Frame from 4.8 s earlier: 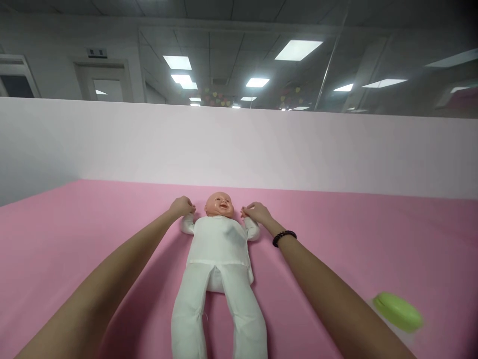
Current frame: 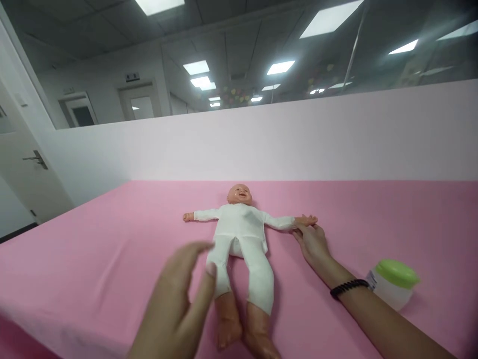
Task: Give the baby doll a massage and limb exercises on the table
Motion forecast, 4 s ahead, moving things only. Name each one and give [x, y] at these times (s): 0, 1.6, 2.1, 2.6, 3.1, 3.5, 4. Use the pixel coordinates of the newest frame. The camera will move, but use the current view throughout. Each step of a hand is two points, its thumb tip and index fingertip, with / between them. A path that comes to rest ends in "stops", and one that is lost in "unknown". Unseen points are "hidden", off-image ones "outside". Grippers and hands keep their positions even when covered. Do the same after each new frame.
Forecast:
left hand: [210, 284]/[212, 270] [190, 268]/[185, 256] [195, 270]/[193, 258] [223, 230]/[227, 228] [197, 258]/[194, 253] [221, 232]/[223, 232] [221, 233]/[221, 233]
right hand: [294, 221]/[304, 217] [295, 213]/[300, 209] [285, 211]/[291, 202] [259, 223]/[255, 212] unknown

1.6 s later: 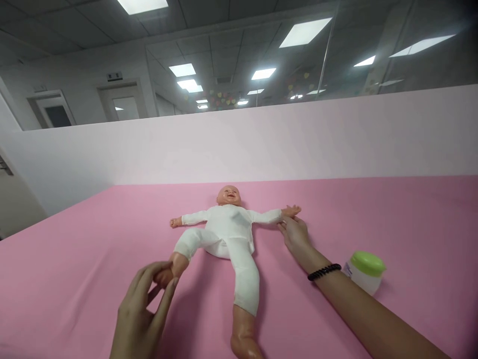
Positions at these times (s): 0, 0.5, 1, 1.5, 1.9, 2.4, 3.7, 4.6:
left hand: [176, 279]/[171, 266] [181, 280]/[179, 268] [210, 235]/[214, 233] [184, 267]/[181, 262] [208, 237]/[210, 237] [209, 238]/[209, 238] [180, 272]/[177, 275] [167, 269]/[171, 258]
right hand: [280, 213]/[285, 209] [270, 211]/[275, 202] [246, 225]/[242, 214] unknown

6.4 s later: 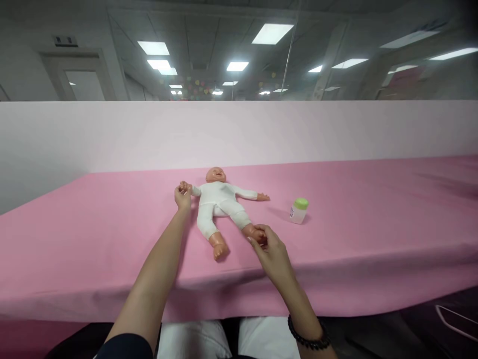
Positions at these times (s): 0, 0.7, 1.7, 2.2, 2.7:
left hand: [190, 188]/[185, 186] [186, 189]/[181, 187] [207, 195]/[209, 189] [187, 188]/[181, 189] [194, 187]/[187, 186]
right hand: [252, 235]/[253, 227] [253, 237]/[253, 229] [229, 213]/[226, 205] [249, 235]/[247, 227] [240, 223]/[236, 217]

